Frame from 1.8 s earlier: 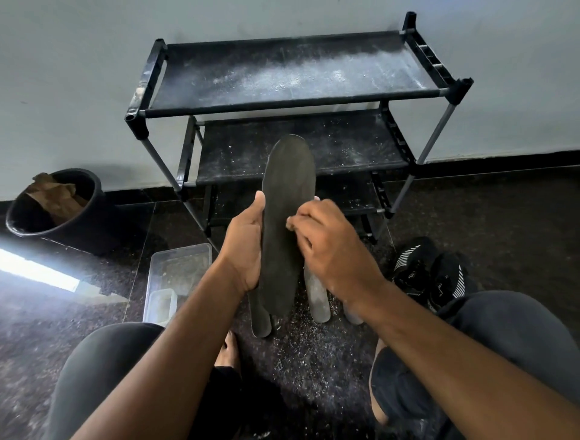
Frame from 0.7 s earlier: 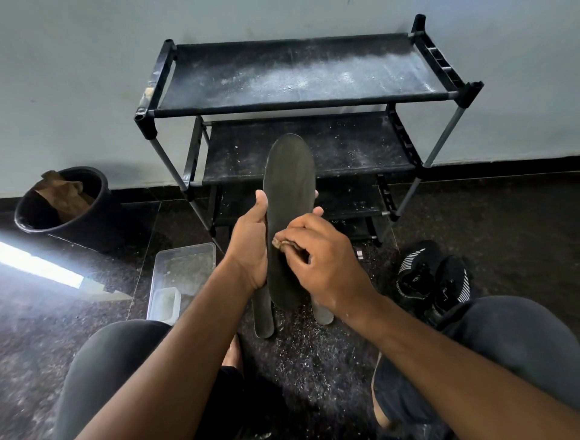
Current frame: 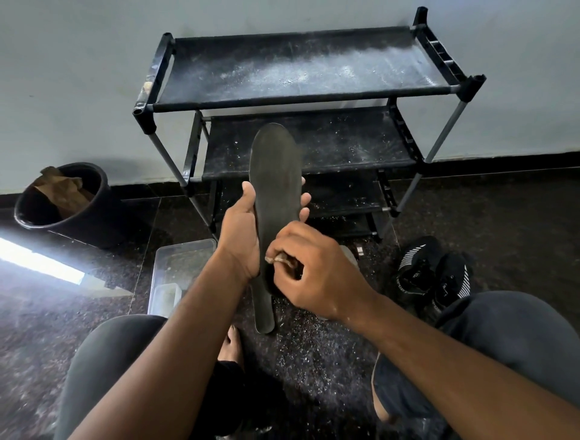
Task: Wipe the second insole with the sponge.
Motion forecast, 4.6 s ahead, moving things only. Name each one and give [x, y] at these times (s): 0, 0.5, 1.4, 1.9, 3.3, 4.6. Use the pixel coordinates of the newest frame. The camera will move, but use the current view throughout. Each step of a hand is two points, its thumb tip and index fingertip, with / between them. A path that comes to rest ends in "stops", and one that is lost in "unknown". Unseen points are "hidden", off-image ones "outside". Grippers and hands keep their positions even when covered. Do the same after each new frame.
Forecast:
dark grey insole: [276, 209] [272, 210] [264, 208] [302, 226] [301, 249] [300, 259]
small beige sponge: [275, 259] [270, 266] [278, 255] [321, 203] [318, 212] [312, 215]
left hand: [247, 184]/[292, 187] [243, 186]/[289, 187] [232, 188]/[279, 184] [278, 192]/[314, 207] [300, 202]/[324, 203] [300, 205]/[333, 219]
right hand: [281, 258]/[275, 256] [278, 263]/[271, 262] [287, 254]/[279, 253] [327, 205]/[321, 198] [321, 213]/[315, 208] [313, 214]/[308, 210]

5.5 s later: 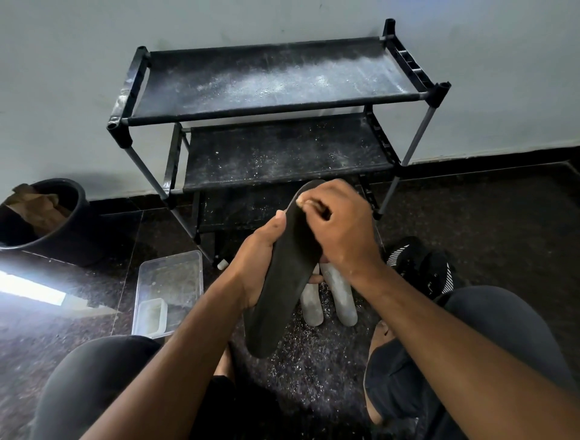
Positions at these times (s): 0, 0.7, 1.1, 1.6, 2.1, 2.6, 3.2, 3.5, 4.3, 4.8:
dark grey insole: [287, 269] [280, 267] [281, 258] [278, 257] [274, 250] [264, 242] [261, 238] [259, 238] stops
small beige sponge: [304, 203] [288, 225] [302, 218] [290, 233] [288, 230] [265, 272] [257, 281] [253, 282] [249, 305] [255, 299]
left hand: [283, 211]/[316, 222] [279, 211]/[314, 226] [268, 204]/[303, 216] [259, 205]/[288, 216] [249, 202]/[276, 210] [238, 200]/[267, 208] [231, 200]/[269, 210] [227, 201]/[264, 211] stops
right hand: [309, 203]/[304, 201] [289, 225]/[283, 221] [307, 218]/[299, 215] [297, 231]/[289, 230] [293, 231]/[287, 227] [271, 273]/[263, 270] [265, 278]/[257, 277] [262, 279]/[254, 278] [258, 301]/[251, 304] [264, 294]/[256, 297]

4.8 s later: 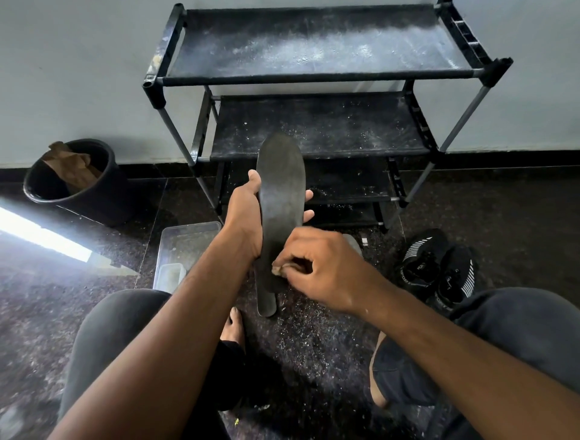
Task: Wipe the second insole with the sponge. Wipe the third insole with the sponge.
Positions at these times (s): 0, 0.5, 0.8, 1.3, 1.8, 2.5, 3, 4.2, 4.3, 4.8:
dark grey insole: [281, 211] [283, 217] [295, 234] [304, 264] [299, 283] [295, 272] [295, 280] stops
pale powder-coated insole: [326, 272] [326, 272] [326, 272] [326, 272] [326, 272] [326, 272] [325, 281] [342, 236] [342, 227] [338, 204]
small beige sponge: [278, 269] [308, 257] [341, 212] [315, 247] [309, 266] [307, 263] [336, 272] [361, 244] [364, 237] [360, 244]
left hand: [253, 173]/[291, 184] [256, 174]/[291, 188] [273, 190]/[300, 204] [285, 233]/[294, 239] [283, 255]/[288, 262] [294, 261]/[282, 258] [313, 259]/[314, 262] [333, 209]/[342, 223] [334, 202]/[344, 218] [321, 184]/[352, 204]
right hand: [288, 266]/[279, 268] [307, 247]/[303, 244] [341, 207]/[340, 201] [316, 245]/[317, 245] [312, 265]/[309, 263] [309, 258]/[309, 261] [336, 271]/[334, 273] [361, 242]/[359, 237] [363, 234]/[361, 230] [355, 234]/[356, 234]

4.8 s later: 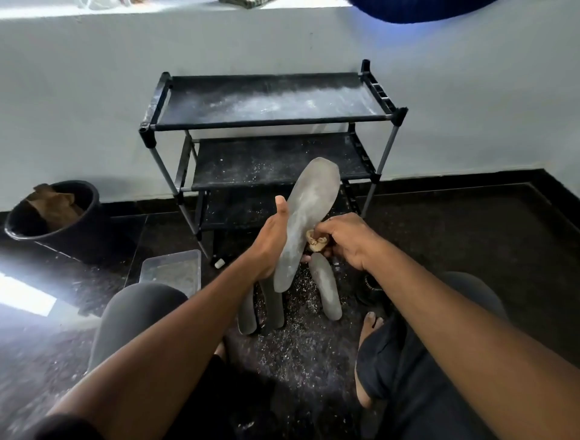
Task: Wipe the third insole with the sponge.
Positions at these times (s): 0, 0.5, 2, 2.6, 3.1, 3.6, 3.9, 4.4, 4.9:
pale powder-coated insole: [303, 220] [293, 222] [258, 223] [274, 207] [277, 200] [276, 204] [268, 207] [282, 202] [287, 202]
small beige sponge: [316, 240] [311, 239] [276, 232] [276, 233] [271, 230] [273, 227] [263, 244] [270, 233] [272, 232]
left hand: [281, 195]/[308, 211] [272, 201]/[299, 220] [231, 200]/[277, 213] [236, 193]/[284, 212] [242, 191]/[278, 211] [247, 192]/[288, 211] [240, 196]/[290, 213] [252, 195]/[292, 211] [259, 196]/[299, 213]
right hand: [312, 233]/[312, 233] [308, 235]/[308, 234] [278, 232]/[276, 228] [277, 236]/[280, 233] [280, 236]/[273, 225] [284, 236]/[277, 223] [275, 243]/[268, 245] [280, 236]/[273, 233] [279, 236]/[273, 233]

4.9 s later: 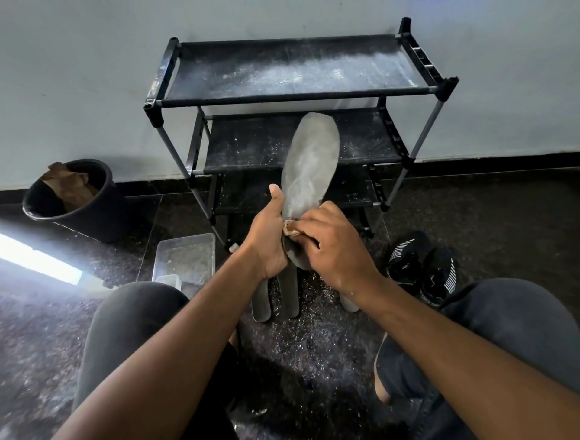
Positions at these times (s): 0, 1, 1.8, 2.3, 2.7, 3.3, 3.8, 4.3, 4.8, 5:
pale powder-coated insole: [306, 189] [295, 185] [280, 182] [272, 182] [281, 195] [290, 195] [281, 193] [285, 195] [292, 195] [299, 198]
small beige sponge: [291, 228] [282, 238] [290, 234] [283, 244] [292, 230] [308, 213] [293, 231] [294, 228] [304, 216] [315, 204]
left hand: [276, 185]/[321, 205] [270, 183]/[324, 201] [253, 176]/[305, 186] [244, 172]/[296, 177] [250, 174]/[305, 188] [264, 179]/[311, 203] [250, 174]/[304, 190] [257, 180]/[308, 198] [278, 189]/[312, 204] [285, 189]/[316, 199]
right hand: [298, 232]/[292, 229] [291, 238]/[287, 235] [297, 234]/[293, 230] [286, 242]/[289, 246] [297, 229]/[298, 229] [315, 214]/[314, 213] [299, 230]/[300, 235] [301, 226]/[303, 229] [311, 218]/[312, 216] [321, 206]/[322, 202]

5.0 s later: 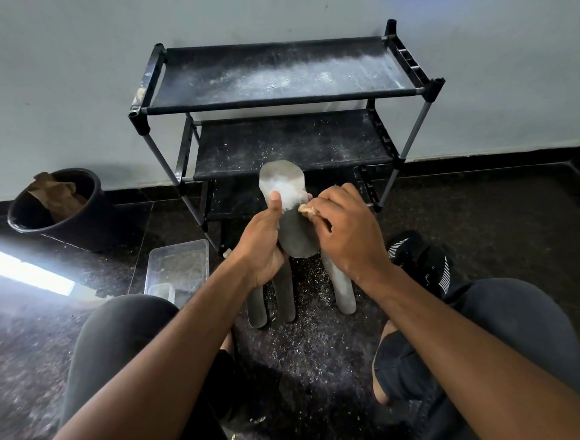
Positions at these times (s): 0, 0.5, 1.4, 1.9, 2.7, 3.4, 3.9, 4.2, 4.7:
pale powder-coated insole: [290, 203] [282, 201] [278, 201] [283, 202] [276, 199] [275, 196] [279, 198] [302, 205] [306, 201]
small beige sponge: [305, 210] [285, 241] [281, 242] [282, 241] [278, 242] [275, 256] [277, 251] [295, 220] [293, 225]
left hand: [275, 195]/[307, 204] [261, 192]/[299, 201] [253, 188]/[295, 199] [258, 188]/[300, 204] [247, 186]/[289, 199] [244, 185]/[298, 207] [253, 190]/[299, 203] [281, 202]/[318, 214] [278, 202]/[321, 216]
right hand: [312, 211]/[313, 207] [292, 244]/[290, 245] [281, 244]/[278, 246] [283, 238]/[280, 230] [284, 244]/[277, 236] [277, 258]/[272, 254] [281, 251]/[275, 247] [300, 224]/[295, 218] [295, 227]/[291, 221]

